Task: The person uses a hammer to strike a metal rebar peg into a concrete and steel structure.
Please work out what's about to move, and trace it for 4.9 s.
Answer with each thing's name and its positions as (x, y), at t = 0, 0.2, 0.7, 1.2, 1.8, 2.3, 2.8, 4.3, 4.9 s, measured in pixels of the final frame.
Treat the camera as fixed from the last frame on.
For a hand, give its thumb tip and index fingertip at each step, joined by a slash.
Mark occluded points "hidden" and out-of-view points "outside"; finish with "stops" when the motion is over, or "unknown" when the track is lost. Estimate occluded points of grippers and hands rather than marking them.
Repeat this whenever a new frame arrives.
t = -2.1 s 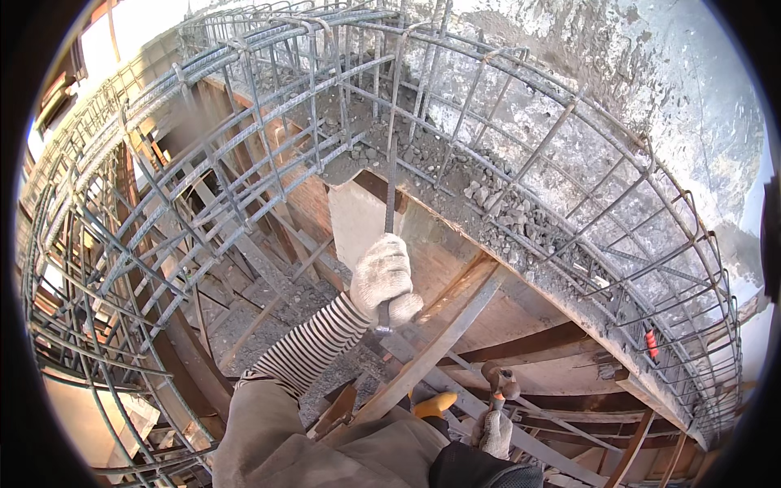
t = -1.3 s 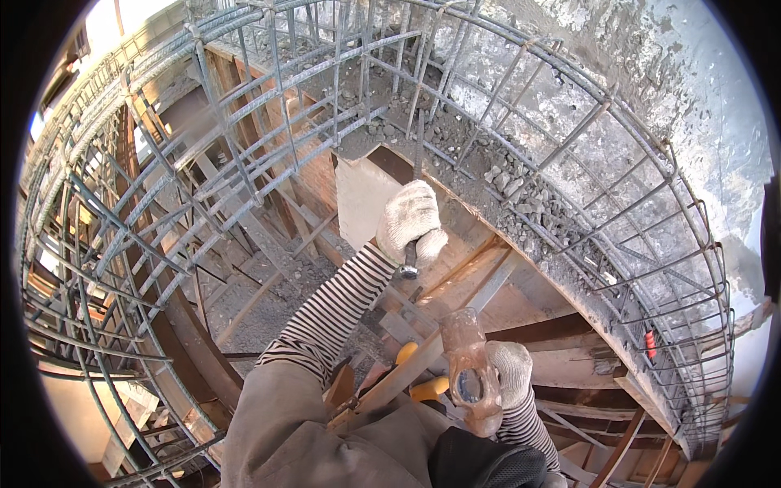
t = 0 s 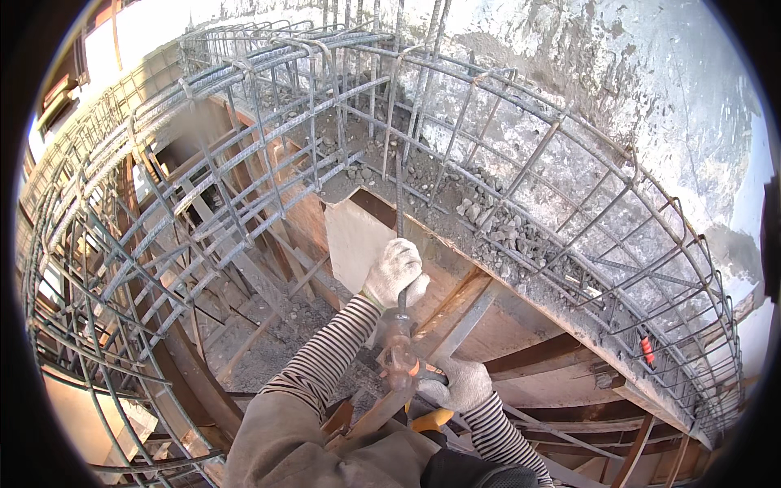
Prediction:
steel rebar peg (chisel rod): (400, 227) (392, 232) (389, 224) (370, 224) (387, 222) (362, 225) (388, 264) (420, 245) (435, 258)
ball-peen hammer with orange and black handle: (409, 366) (437, 384) (471, 410) (456, 429) (457, 426) (456, 438) (565, 371) (587, 315) (587, 315)
left hand: (423, 273)/(415, 267) (406, 275)/(394, 249) (392, 271)/(395, 270) (353, 250)/(377, 254) (386, 270)/(399, 277) (346, 256)/(360, 272) (389, 336)/(387, 348) (428, 298)/(445, 295) (459, 303)/(469, 309)
right hand: (416, 387)/(434, 367) (433, 397)/(438, 378) (467, 423)/(462, 430) (452, 445)/(458, 447) (457, 441)/(467, 446) (458, 452)/(469, 458) (541, 388)/(539, 398) (441, 333)/(444, 312) (465, 350)/(462, 330)

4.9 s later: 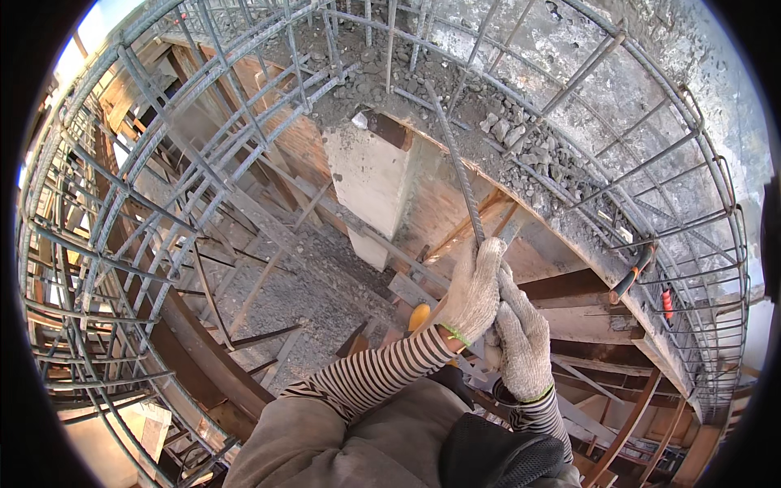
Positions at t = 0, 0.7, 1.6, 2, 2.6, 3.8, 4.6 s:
steel rebar peg (chisel rod): (464, 185) (453, 158) (452, 170) (446, 161) (421, 158) (440, 166) (477, 230)
left hand: (494, 244)/(503, 250) (481, 205)/(487, 214) (484, 227)/(482, 231) (474, 210)/(477, 216) (440, 178)/(445, 182) (467, 204)/(472, 211) (398, 139)/(397, 134)
right hand: (502, 304)/(496, 276) (490, 272)/(484, 235) (482, 279)/(476, 253) (474, 263)/(471, 232) (445, 212)/(443, 187) (462, 252)/(455, 229) (500, 357)/(507, 325)

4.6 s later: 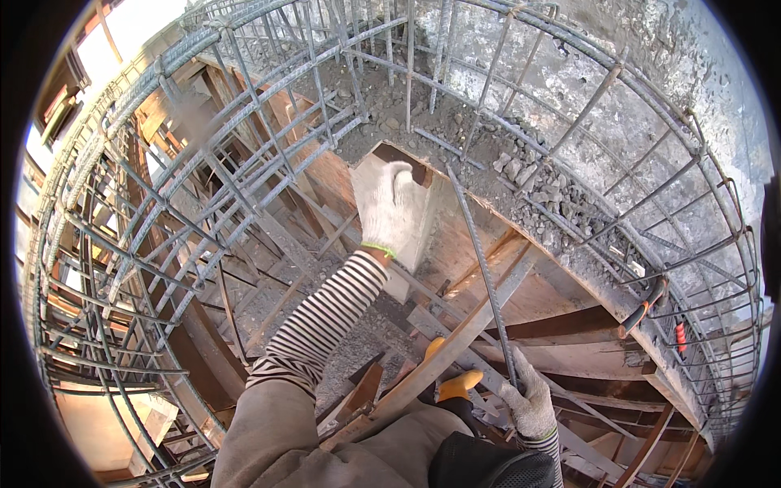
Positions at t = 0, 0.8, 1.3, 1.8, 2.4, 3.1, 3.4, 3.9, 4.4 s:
steel rebar peg (chisel rod): (483, 266) (460, 310) (453, 306) (460, 301) (463, 302) (465, 303) (461, 298) stops
left hand: (409, 180)/(409, 174) (411, 101)/(405, 101) (413, 110)/(408, 102) (445, 119)/(444, 118) (444, 167)/(429, 170) (421, 116)/(409, 112) (429, 105)/(418, 112) (399, 100)/(399, 96) (461, 111)/(415, 91)
right hand: (500, 388)/(510, 358) (461, 401)/(474, 386) (462, 399)/(470, 387) (458, 397)/(464, 389) (467, 385)/(471, 386) (472, 391)/(473, 388) stops

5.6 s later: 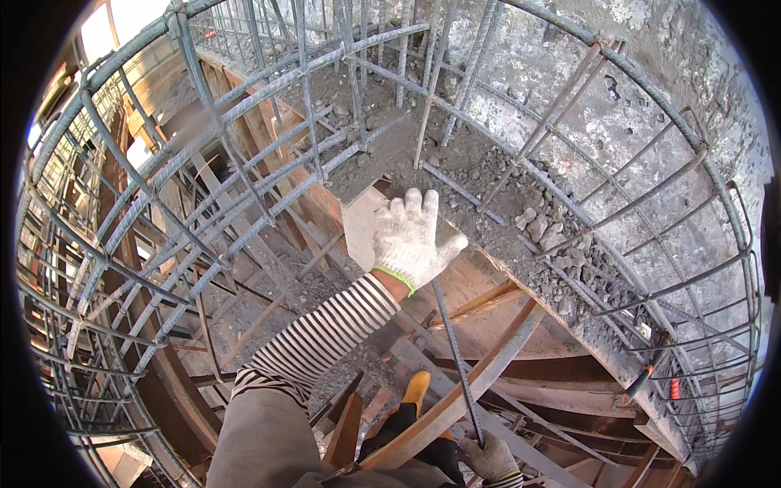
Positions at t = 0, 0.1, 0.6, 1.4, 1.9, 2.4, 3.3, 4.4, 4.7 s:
steel rebar peg (chisel rod): (456, 354) (453, 355) (468, 356) (532, 237) (519, 255) (497, 246) (487, 276) (485, 322) (430, 313)
left hand: (458, 235)/(426, 189) (437, 241)/(409, 202) (442, 227)/(409, 193) (493, 177)/(509, 189) (511, 192)/(516, 202) (487, 187)/(494, 195) (480, 227)/(486, 239) (485, 343)/(502, 317) (463, 291)/(469, 276)
right hand: (465, 442)/(470, 439) (462, 442)/(467, 442) (477, 450)/(476, 460) (613, 292)/(564, 270) (553, 349)/(538, 306) (556, 306)/(530, 280) (517, 345)/(490, 340) (504, 366)/(473, 385) (569, 365)/(570, 357)

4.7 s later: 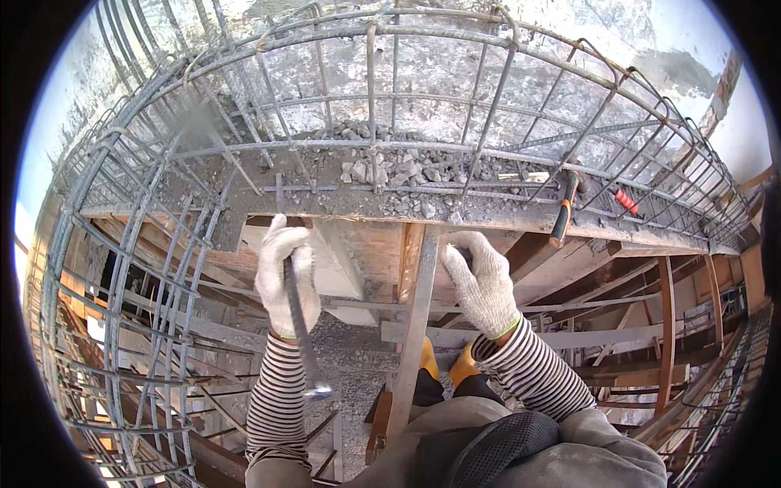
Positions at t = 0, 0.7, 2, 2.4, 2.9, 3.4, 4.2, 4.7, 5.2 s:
steel rebar peg (chisel rod): (289, 274) (229, 295) (287, 119) (279, 120) (302, 126) (297, 130) (291, 218) (281, 237) (262, 138)
ball-peen hammer with orange and black handle: (566, 205) (582, 215) (748, 218) (518, 89) (532, 111) (537, 133) (473, 227) (533, 262) (413, 113)
left hand: (300, 248)/(300, 237) (227, 259)/(250, 254) (284, 80)/(294, 101) (280, 93)/(285, 109) (305, 93)/(308, 113) (297, 99)/(300, 117) (354, 223)/(335, 230) (343, 239)/(327, 234) (285, 79)/(292, 103)
right hand: (446, 251)/(455, 245) (559, 244)/(563, 251) (707, 321)/(605, 277) (568, 214)/(497, 253) (573, 254)/(507, 280) (569, 268)/(496, 287) (490, 285)/(471, 304) (510, 338)/(497, 331) (523, 260)/(468, 271)

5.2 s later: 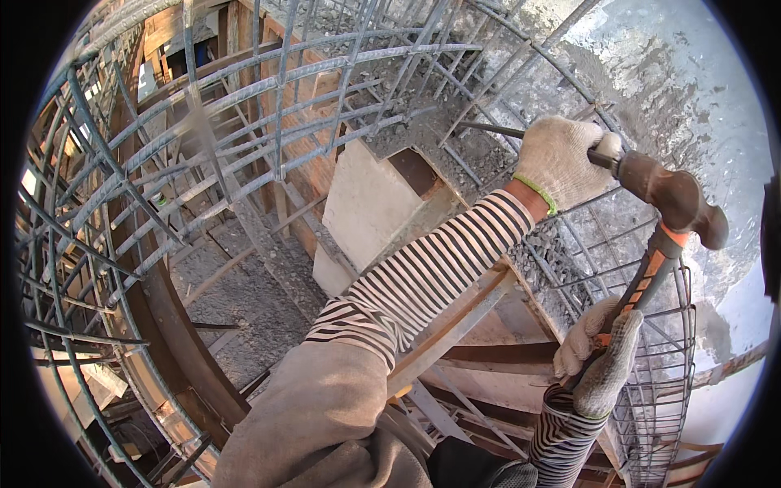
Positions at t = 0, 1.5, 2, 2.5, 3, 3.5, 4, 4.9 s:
steel rebar peg (chisel rod): (549, 144) (466, 207) (498, 198) (501, 183) (469, 181) (465, 188) (460, 187) (455, 188)
ball-peen hammer with orange and black handle: (661, 254) (533, 388) (622, 419) (618, 412) (589, 344) (594, 298) (525, 339) (668, 306)
left hand: (606, 146)/(587, 155) (491, 261)/(486, 244) (537, 216)/(526, 215) (538, 209)/(534, 201) (497, 205)/(487, 205) (493, 214)/(479, 216) (481, 217)/(468, 215) (481, 228)/(461, 229)
right hand: (659, 338)/(622, 331) (509, 416)/(493, 418) (568, 426)/(546, 406) (554, 389)/(528, 369) (561, 377)/(533, 366) (596, 351)/(547, 373) (533, 378)/(499, 392) (619, 369)/(555, 371)

